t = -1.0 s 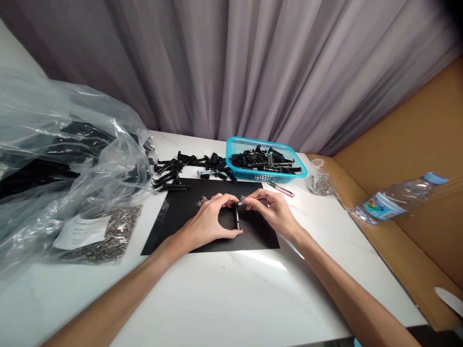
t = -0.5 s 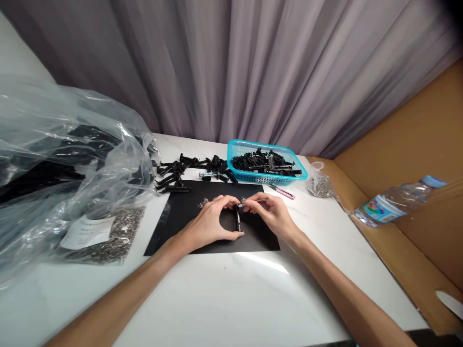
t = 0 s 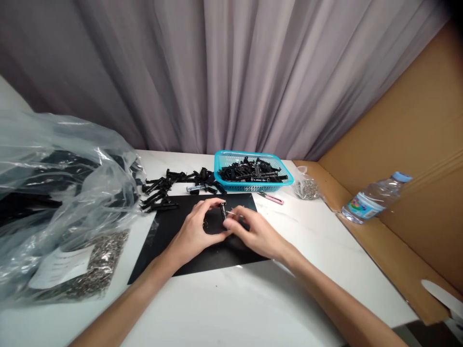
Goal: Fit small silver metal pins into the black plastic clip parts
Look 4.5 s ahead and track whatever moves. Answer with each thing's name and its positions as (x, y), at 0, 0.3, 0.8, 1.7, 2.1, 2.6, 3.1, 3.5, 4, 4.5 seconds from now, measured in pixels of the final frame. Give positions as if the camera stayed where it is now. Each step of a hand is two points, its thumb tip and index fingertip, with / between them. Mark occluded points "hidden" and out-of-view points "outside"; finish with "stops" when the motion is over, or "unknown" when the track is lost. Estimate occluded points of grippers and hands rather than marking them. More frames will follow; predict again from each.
black plastic clip part: hidden hidden hidden hidden (189, 206) (187, 206) (191, 206) (197, 205) (207, 203) (213, 211)
thin metal pick tool: (234, 214) (233, 213) (277, 154) hidden hidden (238, 213) (220, 236) (218, 245) (227, 229) (231, 220)
left hand: (225, 229)/(224, 204) (222, 223)/(222, 196) (186, 202)/(192, 196) (175, 200)/(172, 194) (188, 201)/(186, 195) (185, 207)/(181, 199) (190, 207)/(186, 207) (191, 200)/(189, 198) (213, 209)/(213, 194) (220, 211)/(212, 198)
right hand: (227, 219)/(230, 223) (223, 220)/(226, 221) (269, 158)/(271, 163) (267, 187)/(266, 177) (244, 205)/(239, 206) (238, 211)/(238, 216) (217, 240)/(209, 229) (215, 240)/(213, 241) (228, 226)/(224, 231) (232, 224)/(229, 227)

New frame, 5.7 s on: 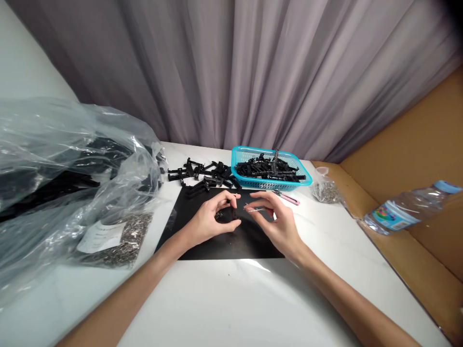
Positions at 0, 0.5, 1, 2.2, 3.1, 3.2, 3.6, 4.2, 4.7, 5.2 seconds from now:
black plastic clip part: (234, 208) (236, 206) (238, 205) (238, 208) (239, 210) (239, 211) (242, 214) (242, 216) (241, 212) (237, 209)
thin metal pick tool: (255, 209) (251, 222) (245, 234) (247, 219) (248, 221) (248, 220) (252, 218) (252, 217) (254, 209) (253, 213)
left hand: (241, 223)/(235, 209) (242, 220)/(243, 193) (238, 219)/(244, 194) (240, 218)/(246, 195) (242, 222)/(245, 199) (243, 223)/(246, 199) (240, 224)/(249, 201) (239, 226)/(249, 203) (244, 226)/(245, 198) (241, 223)/(241, 196)
right hand: (251, 209)/(251, 198) (251, 218)/(242, 207) (252, 224)/(237, 212) (247, 220)/(242, 223) (245, 224)/(243, 229) (246, 224)/(244, 228) (245, 227)/(246, 226) (242, 229)/(247, 229) (253, 209)/(251, 220) (256, 206)/(254, 211)

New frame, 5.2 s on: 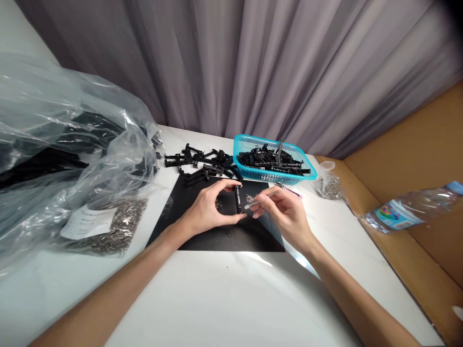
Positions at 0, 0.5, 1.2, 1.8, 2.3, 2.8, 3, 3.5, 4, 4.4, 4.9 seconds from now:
black plastic clip part: (237, 200) (235, 198) (235, 200) (234, 192) (234, 191) (240, 206) (242, 209) stops
thin metal pick tool: (255, 204) (253, 205) (251, 207) (266, 195) (268, 199) (262, 200) (260, 203) (261, 206) (255, 203) stops
left hand: (241, 214)/(242, 186) (241, 210)/(238, 184) (242, 212)/(238, 186) (243, 204)/(238, 180) (243, 203)/(236, 180) (244, 221)/(244, 195) (246, 225)/(244, 199) (247, 230)/(243, 199) stops
right hand: (258, 197)/(256, 203) (256, 201)/(252, 205) (255, 202)/(252, 208) (264, 195)/(254, 193) (262, 199)/(258, 202) (253, 205)/(252, 207) (251, 204)/(249, 208) (260, 204)/(251, 203) (255, 203)/(246, 203) (251, 199)/(249, 202) (246, 199)/(247, 200)

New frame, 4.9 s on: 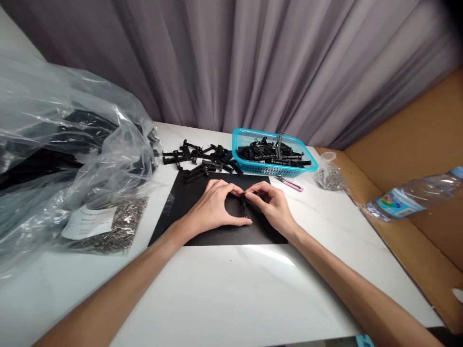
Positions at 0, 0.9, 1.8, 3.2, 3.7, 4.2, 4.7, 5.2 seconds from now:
black plastic clip part: (245, 206) (245, 207) (243, 207) (243, 208) (244, 206) (243, 191) hidden hidden
left hand: (251, 224)/(243, 197) (250, 222)/(243, 197) (247, 223)/(243, 198) (247, 224)/(242, 198) (247, 223)/(244, 196) (243, 204)/(240, 182) (198, 173)/(196, 167) (194, 174)/(192, 169)
right hand: (246, 193)/(247, 195) (250, 196)/(244, 199) (252, 198)/(245, 202) (254, 188)/(247, 197) (267, 181)/(257, 194) (243, 201)/(242, 188) (302, 153)/(299, 142) (260, 193)/(251, 187)

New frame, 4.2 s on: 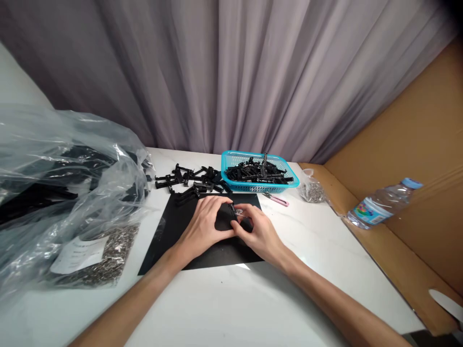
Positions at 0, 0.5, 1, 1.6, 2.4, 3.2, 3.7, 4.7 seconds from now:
black plastic clip part: hidden hidden hidden hidden hidden (203, 189) (228, 200) (227, 218)
thin metal pick tool: (245, 217) hidden hidden (256, 218) (262, 210) (261, 212) (257, 210) (254, 215)
left hand: (235, 225)/(232, 204) (192, 196)/(190, 191) (189, 198)/(187, 192) (189, 194)/(189, 193) (198, 190)/(197, 188) (202, 192)/(202, 192) (227, 206)/(229, 194) (236, 217)/(233, 222)
right hand: (235, 221)/(233, 209) (285, 173)/(283, 164) (251, 211)/(243, 206) (249, 209)/(246, 210) (253, 205)/(253, 208) (251, 210)/(252, 213) (248, 210)/(246, 212) (241, 216)/(242, 222)

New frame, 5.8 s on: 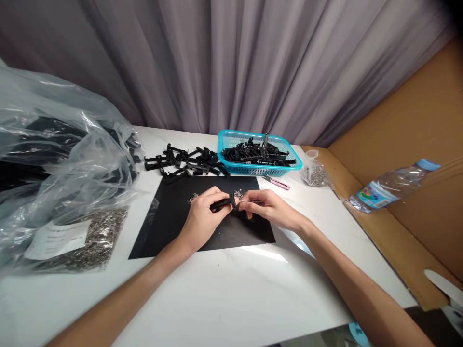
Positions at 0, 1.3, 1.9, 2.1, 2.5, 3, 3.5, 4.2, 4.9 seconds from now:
black plastic clip part: (222, 203) (234, 213) (237, 218) (237, 218) (235, 217) (222, 194) (224, 196) (224, 192) (220, 189)
thin metal pick tool: (252, 201) (257, 188) (260, 192) (260, 192) (258, 196) (259, 194) (253, 196) (249, 198) (246, 194)
left hand: (233, 202)/(236, 206) (231, 212)/(239, 204) (236, 218)/(241, 202) (236, 218)/(241, 203) (235, 218)/(240, 205) (233, 194)/(232, 203) (234, 196)/(235, 187) (237, 202)/(232, 179) (236, 195)/(230, 176)
right hand: (240, 203)/(242, 213) (251, 188)/(247, 190) (249, 190)/(248, 198) (248, 189)/(248, 197) (246, 195)/(247, 203) (248, 192)/(251, 202) (242, 199)/(243, 204) (241, 200)/(242, 206) (239, 197)/(241, 198)

